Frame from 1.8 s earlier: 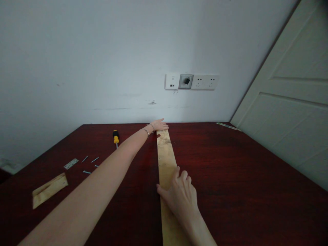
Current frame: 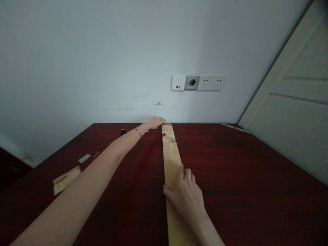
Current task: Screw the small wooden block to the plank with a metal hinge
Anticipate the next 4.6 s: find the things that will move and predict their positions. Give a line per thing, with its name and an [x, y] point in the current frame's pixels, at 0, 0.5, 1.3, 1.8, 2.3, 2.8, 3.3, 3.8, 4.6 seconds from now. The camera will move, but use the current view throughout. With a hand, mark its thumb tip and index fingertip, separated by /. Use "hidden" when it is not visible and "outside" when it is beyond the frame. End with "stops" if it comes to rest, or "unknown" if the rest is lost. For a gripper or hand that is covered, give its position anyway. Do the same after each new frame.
small wooden block: [66, 179] [66, 179] [66, 179] [70, 181] [71, 181] [70, 180] [77, 173] [130, 152] [157, 154]
left hand: [157, 125]/[165, 123] [141, 131]/[148, 128] [52, 170]/[60, 161] [55, 204]/[56, 186] [56, 202]/[59, 183] [58, 200]/[60, 183] [63, 192]/[64, 178] [120, 165]/[123, 151] [151, 165]/[154, 150]
right hand: [169, 185]/[181, 168] [167, 182]/[180, 164] [92, 184]/[83, 171] [81, 186]/[74, 170] [80, 186]/[74, 166] [80, 185]/[72, 165] [87, 178]/[78, 157] [139, 158]/[135, 137] [164, 161]/[164, 139]

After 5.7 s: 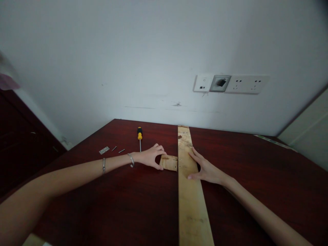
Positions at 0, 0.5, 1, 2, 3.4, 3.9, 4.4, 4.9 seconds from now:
left hand: [162, 172]/[167, 158] [164, 171]/[168, 157] [164, 170]/[169, 156] [153, 153]/[154, 146] [64, 164]/[67, 166] [62, 163]/[66, 165] [61, 164]/[65, 166] [75, 158]/[83, 157]
right hand: [187, 178]/[190, 152] [188, 178]/[188, 151] [188, 178]/[188, 151] [186, 173]/[187, 144] [100, 156]/[107, 146] [100, 153]/[104, 146] [100, 150]/[103, 143] [107, 147]/[110, 134]

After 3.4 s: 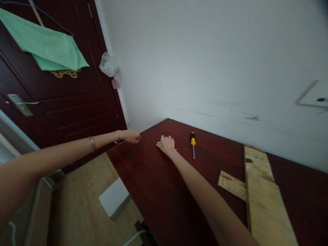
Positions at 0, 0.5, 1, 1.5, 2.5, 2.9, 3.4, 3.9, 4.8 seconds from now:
metal hinge: [159, 143] [158, 144] [159, 141] [164, 138] [269, 168] [288, 155] [289, 149] [282, 150] [268, 149]
left hand: [137, 141]/[137, 143] [136, 140]/[137, 142] [136, 141]/[137, 143] [144, 140]/[147, 141] [261, 166]/[255, 166] [291, 147]/[284, 149] [293, 144]/[287, 145] [278, 149]/[276, 146] [265, 147]/[266, 145]
right hand: [157, 144]/[162, 138] [157, 142]/[160, 138] [157, 140]/[160, 135] [164, 139]/[167, 129] [273, 172]/[277, 153] [293, 157]/[301, 140] [295, 155]/[293, 143] [287, 156]/[286, 150] [273, 156]/[271, 148]

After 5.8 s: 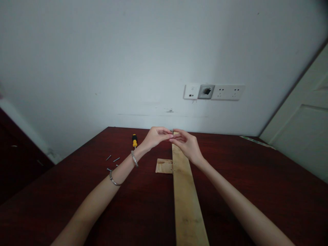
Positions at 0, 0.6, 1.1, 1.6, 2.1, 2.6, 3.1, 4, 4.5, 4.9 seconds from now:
metal hinge: [172, 133] [175, 132] [173, 131] [173, 132] [172, 134] [173, 135] [173, 136] [174, 139] stops
left hand: [173, 137]/[172, 135] [171, 133]/[169, 133] [176, 134]/[175, 132] [172, 132]/[173, 132] [173, 133]/[172, 134] [174, 136]/[175, 134] [172, 134]/[172, 135] [174, 139]/[175, 139] [175, 149]/[178, 133] [174, 147]/[177, 136]
right hand: [170, 140]/[171, 132] [177, 134]/[177, 133] [175, 138]/[171, 135] [172, 139]/[173, 131] [172, 139]/[172, 133] [174, 137]/[175, 137] [174, 139]/[174, 134] [176, 144]/[173, 134] [176, 144]/[173, 134] [176, 146]/[172, 137]

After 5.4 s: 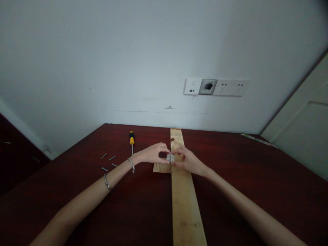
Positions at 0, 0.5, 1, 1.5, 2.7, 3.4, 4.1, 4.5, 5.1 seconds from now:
metal hinge: [170, 159] [171, 166] stops
left hand: [170, 163]/[171, 157] [170, 173]/[171, 164] [169, 175]/[171, 165] [169, 176]/[171, 163] [169, 177]/[171, 164] [167, 178]/[170, 162] stops
right hand: [172, 163]/[171, 154] [173, 172]/[171, 162] stops

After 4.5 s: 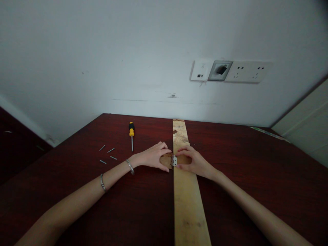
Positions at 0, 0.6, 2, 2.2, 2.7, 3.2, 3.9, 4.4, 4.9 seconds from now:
silver screw: [102, 148] [102, 148] [102, 148] [102, 148] [102, 148] [102, 148] [102, 148] [104, 145] [153, 121]
left hand: [168, 173]/[172, 153] [169, 173]/[173, 154] [169, 149]/[170, 143] [158, 134]/[160, 132] [124, 131]/[126, 132] [100, 149]/[95, 150] [101, 150]/[97, 151] [101, 148]/[100, 147] [150, 125]/[150, 125]
right hand: [177, 166]/[175, 157] [178, 166]/[175, 157] [178, 158]/[177, 154] [179, 157]/[176, 154] [179, 157]/[177, 155] [180, 157]/[177, 154] [180, 157]/[177, 153] [180, 156]/[177, 153] [180, 151]/[177, 149]

